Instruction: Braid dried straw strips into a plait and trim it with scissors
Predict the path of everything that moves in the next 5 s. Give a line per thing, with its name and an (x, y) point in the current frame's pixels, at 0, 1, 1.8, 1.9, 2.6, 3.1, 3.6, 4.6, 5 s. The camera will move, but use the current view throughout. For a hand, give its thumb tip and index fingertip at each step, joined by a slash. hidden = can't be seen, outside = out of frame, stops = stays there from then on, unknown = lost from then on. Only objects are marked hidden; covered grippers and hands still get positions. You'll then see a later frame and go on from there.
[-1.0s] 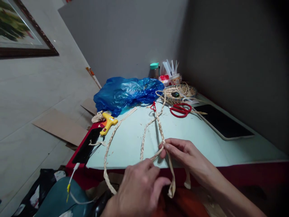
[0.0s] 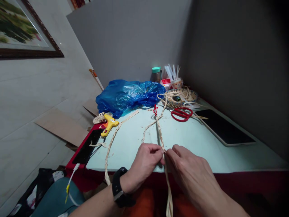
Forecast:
left hand: (166, 151)/(164, 163) (165, 150)/(163, 155) (163, 172)/(167, 169) (168, 176)/(171, 165) (167, 154)/(168, 156) (167, 155)/(171, 161) (168, 155)/(169, 157) (175, 183)/(175, 192) (172, 153)/(170, 153)
right hand: (176, 159)/(169, 163) (159, 148)/(158, 159) (162, 148)/(158, 158) (163, 148)/(159, 158) (166, 157)/(159, 160) (176, 181)/(162, 173) (163, 152)/(157, 155) (167, 153)/(161, 161) (166, 156)/(160, 161)

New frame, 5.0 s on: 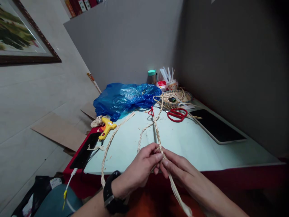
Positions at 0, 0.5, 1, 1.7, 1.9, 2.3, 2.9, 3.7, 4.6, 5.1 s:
short straw plait with loose ends: (160, 146) (159, 146) (159, 148) (156, 139) (159, 133) (164, 126) (166, 125) (168, 118) (163, 118) (158, 110)
red cord: (151, 112) (151, 112) (151, 112) (151, 112) (151, 112) (151, 112) (156, 103) (155, 100) (153, 98) (150, 95)
left hand: (166, 153)/(166, 153) (165, 154)/(169, 158) (163, 154)/(170, 160) (158, 148)/(160, 156) (160, 143)/(160, 151) (160, 138)/(162, 145) (162, 131)/(164, 138) (155, 103)/(155, 103) (153, 98)/(151, 100) (150, 95)/(150, 97)
right hand: (161, 156)/(155, 161) (162, 160)/(157, 166) (173, 175)/(166, 177) (166, 142)/(169, 151) (165, 121)/(168, 127) (160, 110)/(159, 112) (163, 107)/(162, 110) (158, 106)/(159, 110) (157, 107)/(156, 110) (154, 97)/(155, 100)

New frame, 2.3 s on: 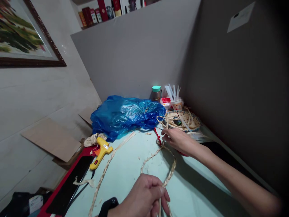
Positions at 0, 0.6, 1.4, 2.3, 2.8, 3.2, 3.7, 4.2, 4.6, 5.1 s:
short straw plait with loose ends: (172, 171) (173, 164) (176, 154) (168, 151) (164, 142) (159, 134) (156, 130) (156, 133) (159, 134) (159, 135)
red cord: (158, 137) (161, 129) (160, 127) (158, 122) (155, 119) (156, 122) (158, 125) (160, 128) stops
left hand: (167, 191)/(169, 202) (169, 177)/(171, 187) (160, 131)/(160, 130) (157, 123)/(155, 124) (155, 120)/(155, 121) (160, 127)/(162, 128) (160, 123)/(160, 127) (159, 123)/(159, 127) (163, 127)/(164, 123) (164, 129)/(165, 126)
right hand: (165, 139)/(164, 139) (168, 135)/(167, 138) (163, 135)/(164, 138) (161, 134)/(161, 137) (159, 123)/(161, 126) (153, 115)/(156, 118) (157, 123)/(156, 127) (165, 125)/(166, 130) (158, 128)/(161, 133) (160, 126)/(163, 132)

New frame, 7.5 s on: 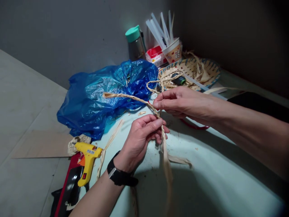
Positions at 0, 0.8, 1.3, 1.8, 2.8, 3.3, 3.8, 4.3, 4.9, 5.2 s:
short straw plait with loose ends: (156, 113) (156, 112) (156, 110) (153, 108) (143, 105) (153, 118) (149, 137) (148, 132) (147, 132) (148, 122)
red cord: (149, 104) (149, 104) (149, 104) (153, 119) (133, 113) (136, 111) (141, 113) (141, 113) stops
left hand: (163, 119)/(166, 124) (160, 117)/(158, 122) (159, 116)/(159, 119) (155, 109)/(155, 105) (143, 107)/(149, 113) (151, 121)/(150, 118) (149, 113)/(151, 118) (150, 118)/(149, 116) (151, 119)/(149, 123) (151, 116)/(153, 117)
right hand: (154, 107)/(156, 110) (156, 110)/(159, 112) (157, 110)/(161, 113) (165, 119)/(167, 125) (143, 99)/(148, 105) (162, 131)/(157, 128) (142, 110)/(144, 107) (143, 113)/(142, 106) (142, 117)/(140, 110) (163, 111)/(159, 111)

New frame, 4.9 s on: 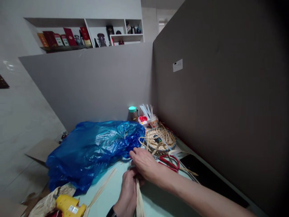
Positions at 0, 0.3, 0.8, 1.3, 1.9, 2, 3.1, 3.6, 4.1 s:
short straw plait with loose ends: (137, 181) (139, 170) (140, 164) (140, 166) (143, 170) (143, 169) (143, 163) stops
single flat straw strip: (177, 151) (177, 151) (177, 151) (177, 151) (177, 151) (177, 151) (174, 147) (180, 142) (189, 147)
left hand: (141, 169)/(140, 171) (141, 166)/(143, 166) (140, 166)/(142, 165) (141, 165)/(143, 166) (145, 168)/(144, 174) (146, 168)/(144, 175) (144, 165)/(144, 174) stops
right hand: (134, 166)/(133, 159) (149, 162)/(146, 162) (134, 161)/(134, 159) (137, 155)/(135, 155) (145, 169)/(143, 162) (146, 169)/(144, 163) (171, 149)/(172, 152) (173, 132)/(173, 137) (183, 121)/(182, 123)

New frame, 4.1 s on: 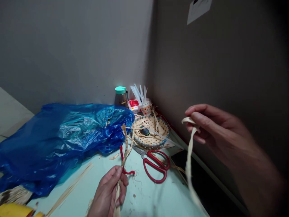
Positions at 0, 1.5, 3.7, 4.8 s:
short straw plait with loose ends: (123, 163) (126, 176) (114, 164) (114, 164)
blue plastic bag: (65, 141) (65, 141) (65, 141) (76, 135)
left hand: (124, 166)/(125, 177) (134, 186)/(132, 183) (143, 187)/(151, 180) (92, 117)/(97, 119)
right hand: (189, 113)/(187, 115) (183, 139)/(176, 142) (131, 120)/(130, 123) (107, 124)/(107, 120)

